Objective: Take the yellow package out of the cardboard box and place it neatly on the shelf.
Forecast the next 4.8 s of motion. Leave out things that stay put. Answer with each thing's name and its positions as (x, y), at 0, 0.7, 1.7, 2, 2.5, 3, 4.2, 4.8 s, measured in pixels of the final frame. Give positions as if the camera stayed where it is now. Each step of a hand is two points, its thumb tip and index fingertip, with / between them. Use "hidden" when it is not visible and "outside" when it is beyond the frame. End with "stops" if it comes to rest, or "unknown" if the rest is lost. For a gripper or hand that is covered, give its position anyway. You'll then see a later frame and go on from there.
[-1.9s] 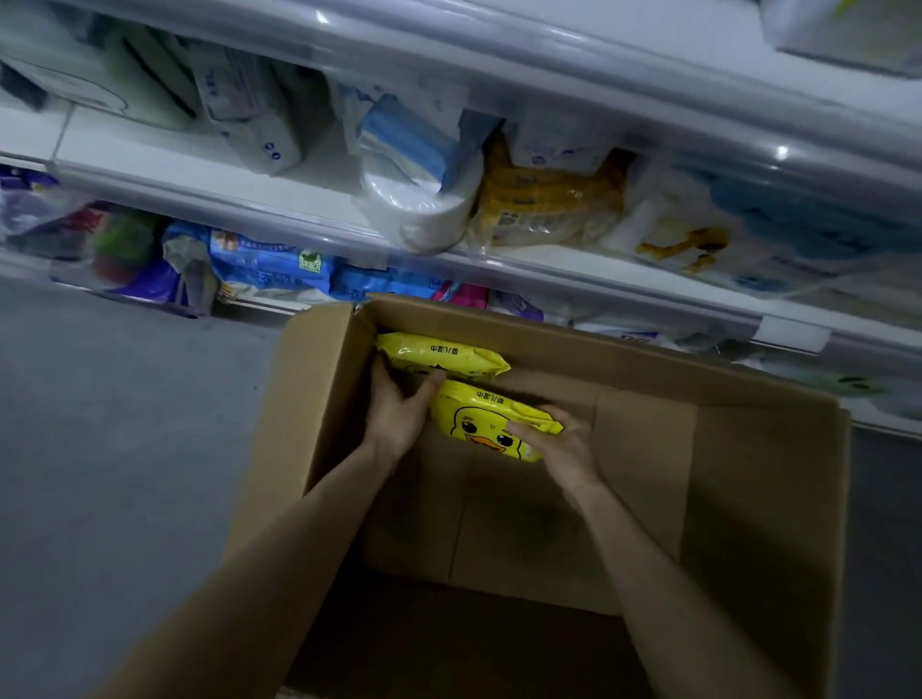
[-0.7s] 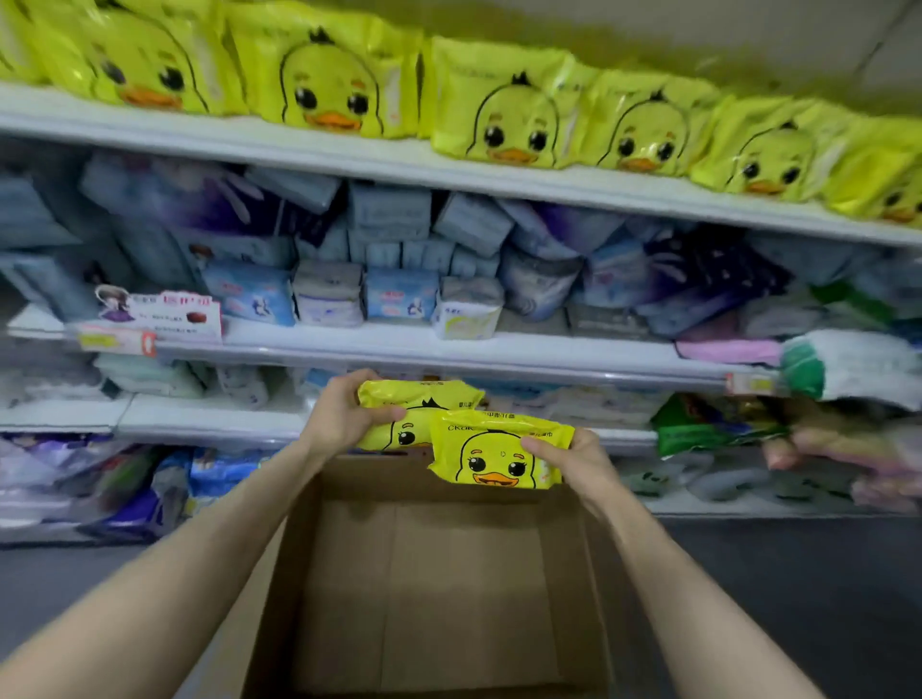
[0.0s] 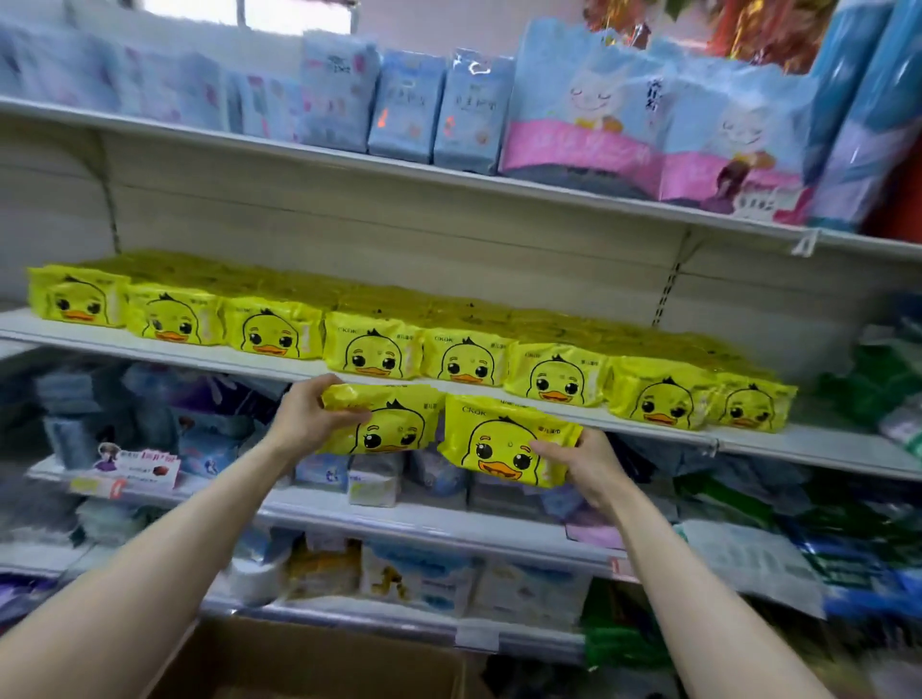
yellow duck wipes pack: (380, 419) (242, 371) (132, 352) (138, 351) (166, 345) (361, 358) (783, 408) (767, 414)
yellow duck wipes pack: (507, 441) (373, 366) (246, 327) (246, 328) (249, 329) (249, 329) hidden hidden
left hand: (374, 414)/(359, 401) (234, 367)/(225, 348) (115, 346)/(114, 338) (124, 343)/(120, 332) (149, 339)/(149, 325) (343, 342)/(342, 314) (766, 395)/(747, 371) (763, 409)/(744, 364)
right hand: (522, 444)/(535, 434) (398, 368)/(417, 363) (263, 325)/(297, 313) (272, 326)/(302, 308) (274, 308)/(306, 293) (406, 361)/(425, 345) (812, 406)/(820, 400) (788, 421)/(803, 398)

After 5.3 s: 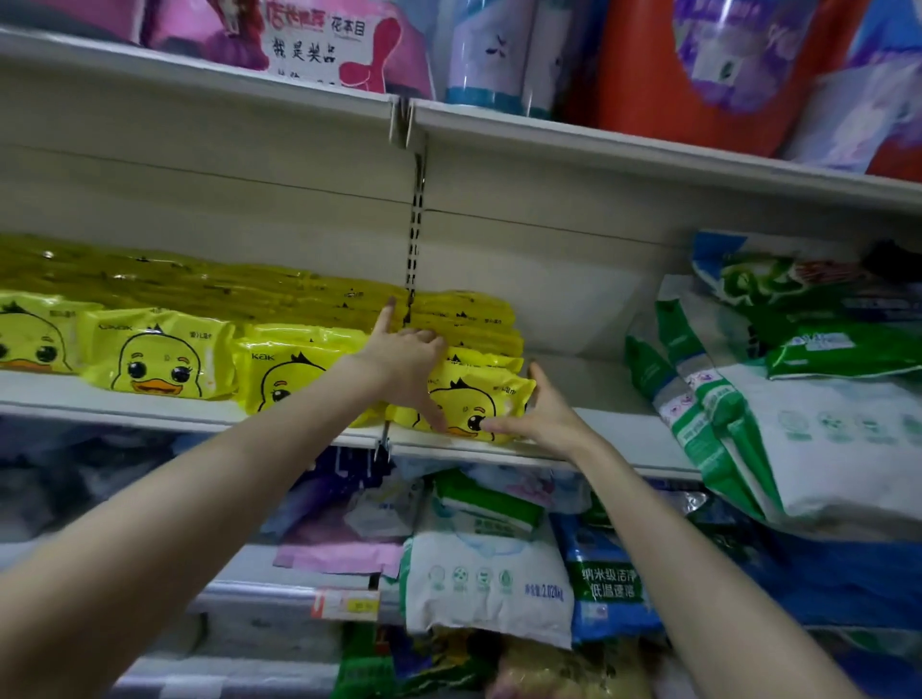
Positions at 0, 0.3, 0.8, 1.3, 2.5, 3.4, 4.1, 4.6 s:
yellow duck wipes pack: (464, 402) (464, 398) (461, 393) (460, 389) (460, 381) stops
left hand: (454, 424)/(448, 333) (451, 421)/(451, 321) (453, 414)/(457, 326) (451, 409)/(453, 320) (449, 400)/(450, 314) (421, 393)/(439, 308) (452, 397)/(452, 314) (468, 397)/(469, 317)
right hand: (476, 426)/(508, 368) (476, 426)/(495, 360) (480, 418)/(492, 360) (479, 411)/(492, 364) (475, 400)/(510, 320) (476, 400)/(491, 321) (483, 367)/(531, 326) (512, 317)/(483, 337)

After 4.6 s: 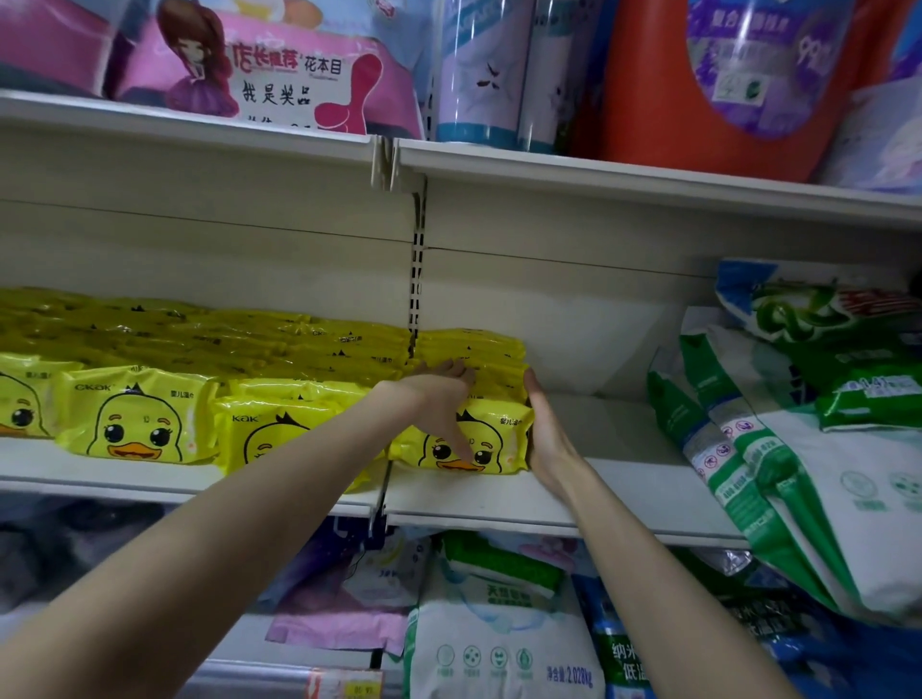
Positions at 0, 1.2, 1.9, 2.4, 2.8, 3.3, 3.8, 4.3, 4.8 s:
left hand: (474, 455)/(474, 362) (434, 455)/(447, 364) (444, 451)/(443, 351) (312, 430)/(321, 332) (256, 465)/(288, 351) (267, 455)/(296, 354) (276, 443)/(299, 351) stops
right hand: (520, 364)/(490, 383) (486, 456)/(511, 368) (480, 442)/(539, 365) (369, 392)/(416, 326) (292, 453)/(339, 350) (300, 449)/(335, 363) (311, 441)/(339, 353) (318, 434)/(342, 346) (318, 447)/(349, 348)

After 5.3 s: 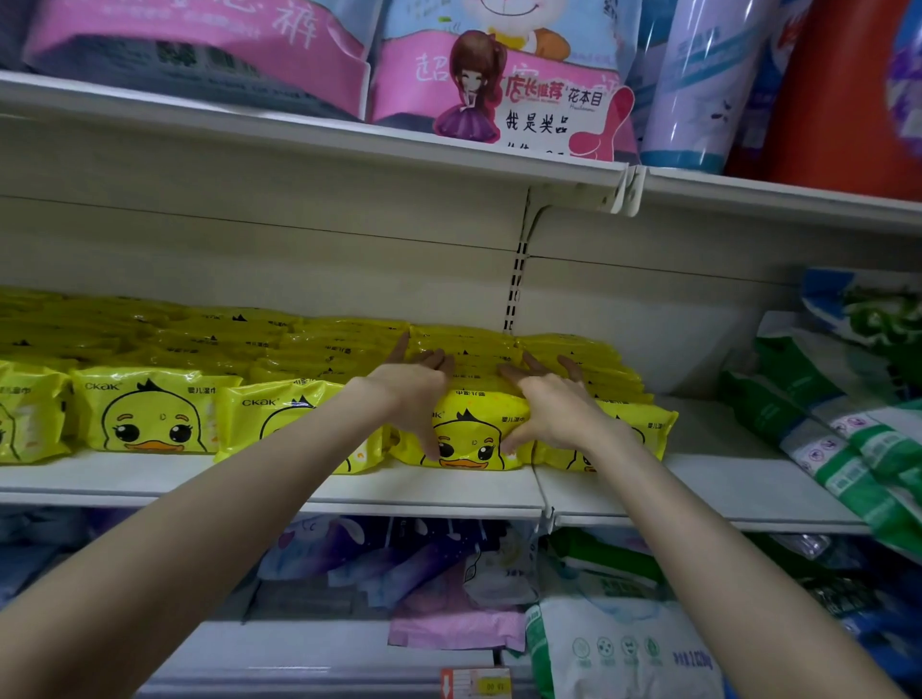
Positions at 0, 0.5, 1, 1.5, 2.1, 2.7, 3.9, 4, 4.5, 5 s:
left hand: (440, 458)/(451, 353) (445, 446)/(452, 348) (442, 455)/(451, 356) (421, 456)/(451, 350) (489, 458)/(491, 357) (488, 457)/(502, 357) (368, 454)/(361, 343) (333, 461)/(326, 352) (266, 456)/(276, 350) (266, 453)/(289, 349)
right hand: (495, 448)/(496, 359) (496, 442)/(496, 354) (488, 457)/(491, 355) (494, 452)/(488, 355) (546, 452)/(554, 355) (566, 462)/(559, 371) (445, 427)/(463, 345) (412, 432)/(426, 355) (307, 459)/(323, 353) (313, 460)/(334, 366)

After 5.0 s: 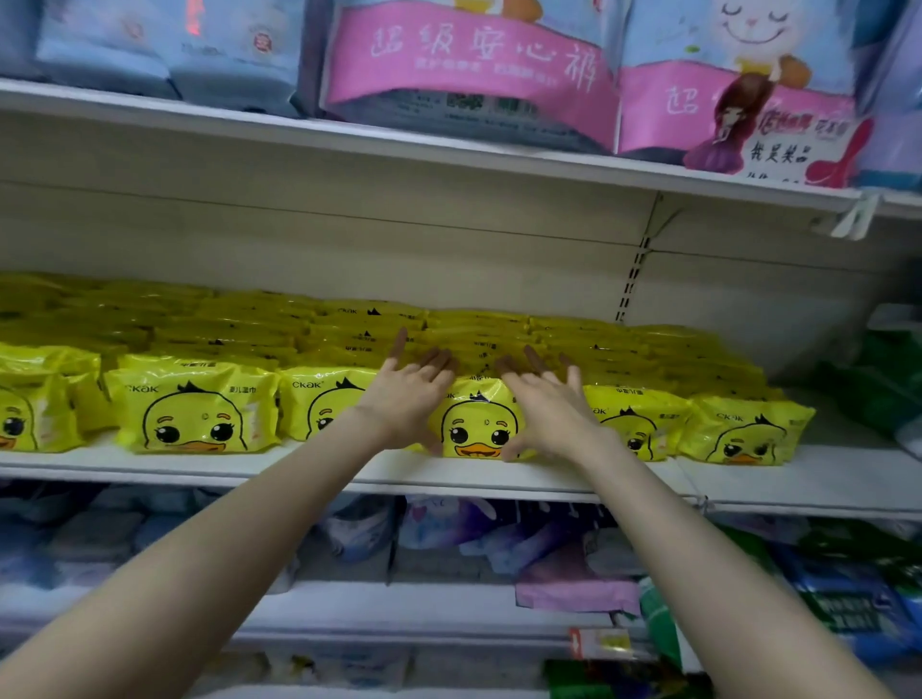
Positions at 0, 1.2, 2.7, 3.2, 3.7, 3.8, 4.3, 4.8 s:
left hand: (448, 444)/(457, 349) (448, 421)/(453, 343) (464, 433)/(465, 337) (521, 438)/(514, 349) (603, 444)/(591, 351) stops
right hand: (492, 451)/(496, 365) (504, 431)/(504, 353) (516, 431)/(511, 344) (575, 445)/(604, 351) (633, 448)/(631, 360) (633, 445)/(628, 361) (633, 441)/(623, 351) (634, 445)/(631, 348)

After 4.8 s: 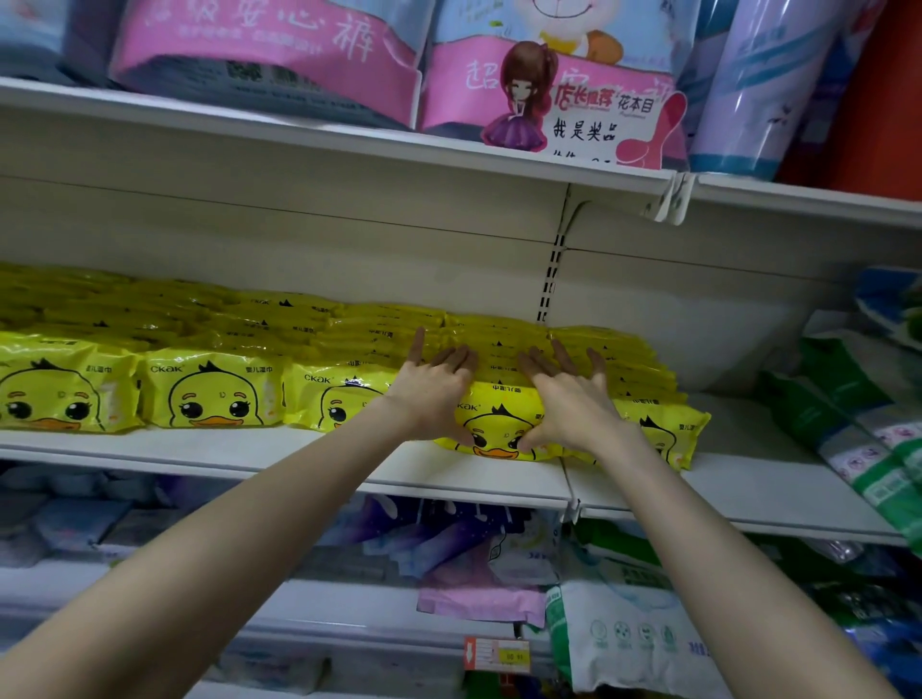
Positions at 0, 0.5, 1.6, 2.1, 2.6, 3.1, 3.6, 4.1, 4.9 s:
left hand: (478, 437)/(476, 342) (380, 432)/(384, 338) (370, 424)/(386, 339) (193, 422)/(212, 322) (175, 402)/(198, 324) (185, 410)/(211, 324) (191, 399)/(214, 322) (178, 399)/(203, 319) (179, 397)/(201, 308)
right hand: (511, 443)/(519, 343) (419, 437)/(439, 340) (427, 435)/(449, 335) (252, 424)/(289, 327) (228, 406)/(258, 339) (228, 414)/(255, 336) (236, 402)/(256, 323) stops

